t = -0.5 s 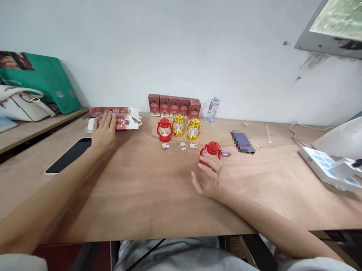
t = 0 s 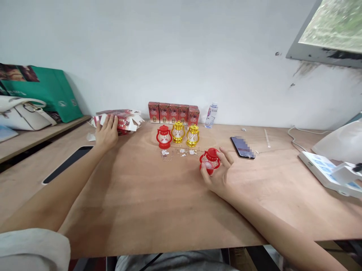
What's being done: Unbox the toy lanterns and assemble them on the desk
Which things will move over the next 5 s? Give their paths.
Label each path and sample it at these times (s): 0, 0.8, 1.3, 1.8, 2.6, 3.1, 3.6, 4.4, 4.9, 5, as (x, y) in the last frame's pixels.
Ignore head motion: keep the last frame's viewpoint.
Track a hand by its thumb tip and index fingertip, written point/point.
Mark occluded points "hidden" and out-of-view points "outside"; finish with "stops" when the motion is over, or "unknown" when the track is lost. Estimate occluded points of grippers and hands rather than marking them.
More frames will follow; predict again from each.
red toy lantern: (210, 161) (204, 159) (198, 160) (180, 171) (181, 167) (184, 170) (181, 166) (184, 176) stops
wire lantern handle: hidden hidden hidden (180, 176) (181, 168) (188, 171) (193, 162) (201, 161) stops
left hand: (118, 129)/(116, 116) (124, 123)/(113, 110) (129, 123)/(116, 106) (186, 184)/(184, 167) (181, 176)/(180, 162) (184, 182)/(181, 168) (179, 177)/(178, 167) (180, 189)/(184, 179) (181, 192)/(184, 182) (181, 190)/(185, 179)
right hand: (204, 164)/(217, 153) (197, 164)/(207, 151) (192, 168)/(197, 158) (181, 190)/(179, 174) (192, 176)/(202, 154) (182, 182)/(196, 153) (193, 175)/(190, 175) (205, 156)/(200, 162) (196, 161)/(194, 168) (199, 160)/(196, 166)

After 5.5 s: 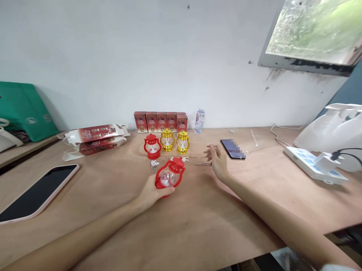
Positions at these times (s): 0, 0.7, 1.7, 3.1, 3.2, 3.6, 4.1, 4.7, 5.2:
red toy lantern: (170, 175) (171, 172) (161, 185) (163, 185) (166, 188) (170, 196) (168, 189) (168, 189) (169, 185)
wire lantern handle: (208, 151) (202, 158) stops
purple-handled screwdriver: (205, 164) (205, 164) (212, 176) (171, 205) (176, 206) (175, 210) (172, 204) (176, 211) (174, 210)
small white battery cover: hidden hidden (165, 185) (166, 185) (168, 189) (172, 196) (170, 189) (170, 189) (171, 186)
left hand: (176, 188)/(172, 180) (169, 179)/(162, 166) (169, 190)/(165, 168) (164, 185)/(164, 177) (166, 186)/(167, 179) (173, 191)/(174, 185) (170, 185)/(170, 179) (170, 186)/(171, 180) (168, 182)/(168, 176)
right hand: (211, 145)/(206, 148) (206, 159)/(202, 154) (208, 160)/(210, 163) (199, 188)/(187, 181) (194, 193)/(181, 190) (179, 193)/(176, 194) (175, 186)/(176, 183) (173, 189)/(172, 186) (177, 183)/(177, 183)

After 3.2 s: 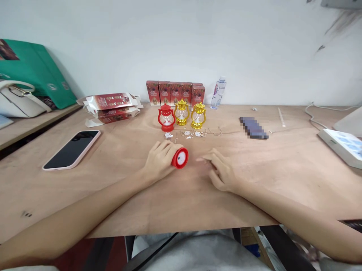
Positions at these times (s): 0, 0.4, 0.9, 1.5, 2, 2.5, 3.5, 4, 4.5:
red toy lantern: (180, 157) (184, 164) (182, 158) (182, 159) (183, 155) (180, 155) (176, 150) stops
purple-handled screwdriver: (210, 161) (199, 170) (195, 165) (195, 174) (195, 171) (192, 166) (187, 157) stops
small white battery cover: (182, 158) (186, 164) (184, 158) (184, 159) (184, 156) (182, 155) (177, 150) stops
left hand: (180, 156)/(182, 149) (187, 161)/(188, 155) (184, 155)/(184, 150) (184, 156)/(185, 151) (182, 153)/(182, 147) (179, 151)/(181, 146) (178, 149)/(176, 142) stops
right hand: (209, 164)/(196, 160) (193, 163)/(190, 163) (189, 156)/(190, 154) (187, 159)/(185, 156) (191, 153)/(191, 154) (222, 131)/(219, 131) (190, 157)/(191, 153) (188, 157)/(190, 159) (194, 160)/(190, 159)

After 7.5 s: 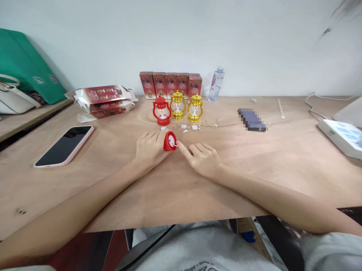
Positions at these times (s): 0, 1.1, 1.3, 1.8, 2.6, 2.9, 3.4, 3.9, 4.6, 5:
purple-handled screwdriver: (177, 146) (182, 146) (182, 146) (182, 146) (182, 147) (181, 148) (183, 148) (183, 148) (184, 143) (185, 147)
right hand: (189, 149)/(176, 143) (190, 152)/(176, 139) (189, 152)/(176, 140) (189, 150)/(175, 141) (185, 149)/(180, 139) (187, 150)/(179, 140) (192, 154)/(176, 144) (188, 151)/(174, 145) (185, 145)/(183, 139) (188, 148)/(182, 148)

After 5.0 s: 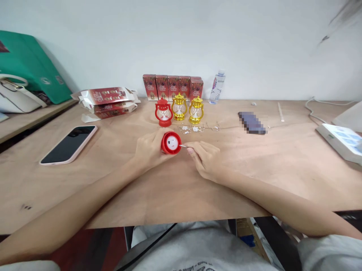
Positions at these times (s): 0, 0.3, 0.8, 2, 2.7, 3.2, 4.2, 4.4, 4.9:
red toy lantern: (171, 143) (174, 147) (177, 152) (173, 146) (170, 140) (174, 151) (175, 157) stops
purple-handled screwdriver: (186, 148) (189, 153) (185, 167) (190, 160) (201, 137) (208, 131) (208, 141) (210, 140) (208, 142)
small white battery cover: (173, 142) (176, 147) (180, 151) (175, 145) (175, 138) (180, 152) (181, 158) stops
left hand: (177, 147)/(171, 134) (180, 151)/(174, 138) (184, 155)/(178, 145) (180, 150)/(174, 137) (178, 150)/(170, 129) (182, 163)/(180, 144) (180, 170)/(184, 155) (182, 170)/(182, 157) (180, 173)/(180, 161)
right hand: (189, 149)/(183, 148) (187, 152)/(182, 152) (185, 158)/(180, 157) (185, 158)/(184, 147) (201, 135)/(199, 125) (201, 131)/(193, 136) (189, 147)/(193, 148) (190, 146)/(194, 147) (188, 148)/(193, 151)

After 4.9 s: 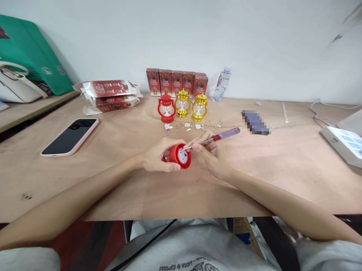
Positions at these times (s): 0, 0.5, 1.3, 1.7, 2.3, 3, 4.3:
red toy lantern: (178, 156) (179, 160) (178, 162) (179, 158) (178, 157) (178, 165) (178, 160)
purple-handled screwdriver: (212, 139) (207, 135) (197, 135) (202, 133) (210, 136) (202, 138) (206, 133)
small white battery cover: (183, 157) (183, 161) (183, 163) (184, 159) (183, 158) (182, 167) (191, 170)
left hand: (183, 170)/(182, 158) (182, 175)/(182, 163) (180, 176)/(177, 165) (182, 173)/(179, 162) (182, 171)/(182, 161) (177, 179)/(177, 168) (180, 172)/(178, 163)
right hand: (192, 144)/(196, 148) (191, 146)/(195, 149) (188, 145)/(188, 150) (192, 140)/(191, 146) (192, 145)/(191, 149) (189, 154)/(189, 156) (198, 139)/(197, 146)

